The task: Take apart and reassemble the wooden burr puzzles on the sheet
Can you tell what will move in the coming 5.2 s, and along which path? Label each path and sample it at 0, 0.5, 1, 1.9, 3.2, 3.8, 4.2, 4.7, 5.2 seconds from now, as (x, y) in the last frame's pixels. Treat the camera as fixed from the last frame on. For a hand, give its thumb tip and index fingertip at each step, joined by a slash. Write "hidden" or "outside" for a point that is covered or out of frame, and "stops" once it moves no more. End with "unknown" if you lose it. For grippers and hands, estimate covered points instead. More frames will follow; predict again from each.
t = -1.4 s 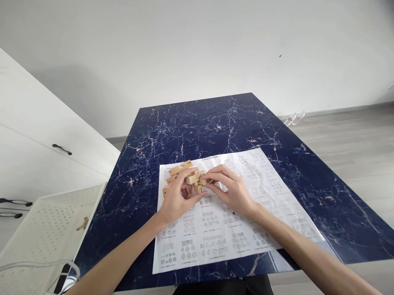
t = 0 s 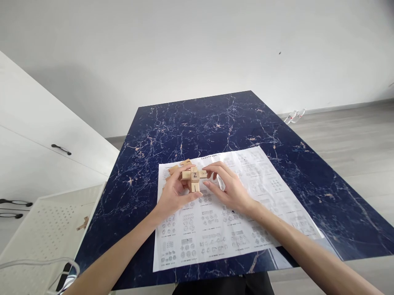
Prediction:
light wooden six-piece burr puzzle: (195, 177) (198, 182) (199, 185) (202, 194) (237, 152) stops
flat notched wooden piece marked 1: (180, 166) (180, 166) (180, 166) (180, 166) (185, 164) (190, 171) (200, 173) stops
flat slotted wooden piece marked 2: (164, 190) (164, 190) (164, 190) (164, 190) hidden (189, 188) (192, 196) (198, 197) (194, 204)
flat notched wooden piece marked 3: (169, 177) (169, 177) (169, 177) (169, 177) (185, 173) (192, 179) (190, 186) (194, 188) (194, 188)
left hand: (202, 194)/(195, 168) (205, 201)/(201, 172) (206, 203)/(201, 174) (209, 209)/(203, 181) (193, 180)/(185, 164) (188, 176)/(189, 167) (186, 174)/(193, 169) (192, 178)/(197, 172) (194, 177)/(195, 170)
right hand: (205, 181)/(203, 172) (206, 183)/(205, 182) (207, 183)/(206, 184) (207, 187)/(213, 198) (233, 151)/(234, 157) (207, 174)/(210, 179) (199, 198)/(194, 191) (200, 199)/(200, 196) (200, 202)/(197, 199)

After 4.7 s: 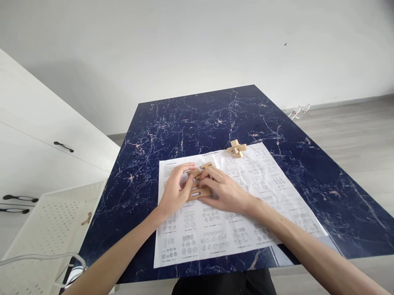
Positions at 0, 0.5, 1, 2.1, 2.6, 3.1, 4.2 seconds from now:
flat notched wooden piece marked 1: (203, 168) (202, 169) (202, 171) (199, 172) (196, 165) stops
flat slotted wooden piece marked 2: (198, 193) (195, 201) (193, 204) (192, 201) (213, 156) (206, 157) (200, 152)
right hand: (200, 196)/(200, 193) (200, 199)/(197, 195) (200, 202)/(196, 198) (198, 199)/(198, 197) (220, 158)/(223, 159) (213, 165)/(207, 153) (214, 175)/(205, 155)

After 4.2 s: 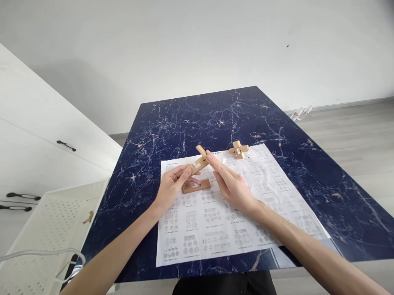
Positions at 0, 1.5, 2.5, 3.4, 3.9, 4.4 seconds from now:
flat slotted wooden piece marked 2: (203, 152) (192, 162) (193, 167) (197, 170) (197, 170) (192, 167)
left hand: (193, 169)/(197, 169) (195, 171)/(199, 173) (194, 169)/(192, 169) (197, 172)/(195, 176) (197, 172)/(194, 176) (191, 168)/(189, 172)
right hand: (216, 175)/(208, 155) (208, 187)/(195, 166) (215, 176)/(207, 173) (207, 182)/(202, 179) (205, 183)/(201, 177) (201, 193)/(205, 188)

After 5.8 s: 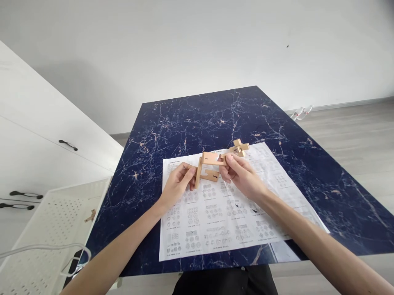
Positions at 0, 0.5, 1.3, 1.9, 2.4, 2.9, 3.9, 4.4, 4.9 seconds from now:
flat notched wooden piece marked 1: (209, 175) (215, 192) (216, 196) (219, 195) (218, 198) (217, 197) (212, 197) (212, 175) (226, 155)
flat slotted wooden piece marked 2: (199, 171) (201, 191) (204, 190) (201, 194) (202, 195) (208, 182) (208, 183) (209, 163) (226, 146)
flat notched wooden piece marked 3: (215, 159) (210, 174) (213, 176) (208, 186) (207, 187) (205, 190) (198, 192) (203, 170) (219, 154)
left hand: (196, 168)/(193, 177) (205, 179)/(202, 184) (205, 181)/(202, 187) (204, 180)/(203, 187) (205, 181)/(203, 186) (204, 180)/(202, 186) (197, 175)/(196, 183) (191, 165)/(194, 166) (192, 166)/(195, 167)
right hand: (227, 155)/(224, 167) (218, 164)/(213, 171) (217, 165)/(214, 172) (211, 170)/(208, 179) (211, 173)/(206, 180) (210, 175)/(206, 179) (208, 179)/(208, 188) (219, 163)/(215, 164) (230, 153)/(229, 158)

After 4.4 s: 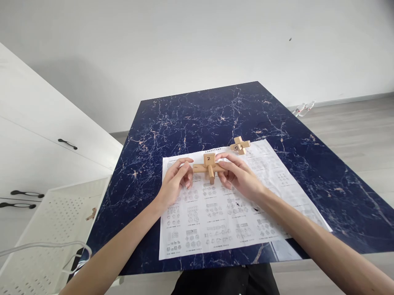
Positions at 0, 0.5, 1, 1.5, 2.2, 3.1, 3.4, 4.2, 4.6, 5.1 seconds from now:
flat notched wooden piece marked 1: (212, 174) (226, 153) (228, 153) (224, 153) (223, 158) stops
flat slotted wooden piece marked 2: (209, 161) (226, 143) (230, 143) (222, 145) stops
flat notched wooden piece marked 3: (203, 168) (219, 152) (222, 149) (220, 152) (227, 151) stops
right hand: (219, 161)/(215, 162) (230, 151)/(230, 156) (229, 149)/(226, 154) (223, 155)/(220, 158) (209, 183)/(203, 186) stops

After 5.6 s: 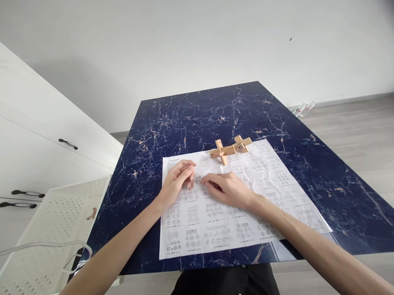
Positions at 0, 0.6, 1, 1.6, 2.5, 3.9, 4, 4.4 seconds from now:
flat notched wooden piece marked 1: (223, 158) (223, 158) (223, 158) (223, 158) (219, 156) (201, 165) stops
flat slotted wooden piece marked 2: (219, 146) (219, 146) (219, 146) (219, 146) (215, 147) (195, 174) stops
flat notched wooden piece marked 3: (227, 151) (227, 151) (227, 151) (227, 151) (223, 154) (191, 164) stops
left hand: (194, 167)/(196, 167) (194, 167)/(196, 168) (194, 167)/(195, 168) (194, 167)/(196, 168) (195, 166)/(196, 168) (199, 177)/(201, 161) (200, 178)/(201, 160) (201, 184)/(195, 152)
right hand: (208, 183)/(203, 187) (210, 181)/(201, 169) (215, 173)/(212, 157) (215, 172)/(212, 156) (214, 174)/(209, 160) (207, 182)/(202, 180) (207, 181)/(203, 180) (208, 177)/(208, 171)

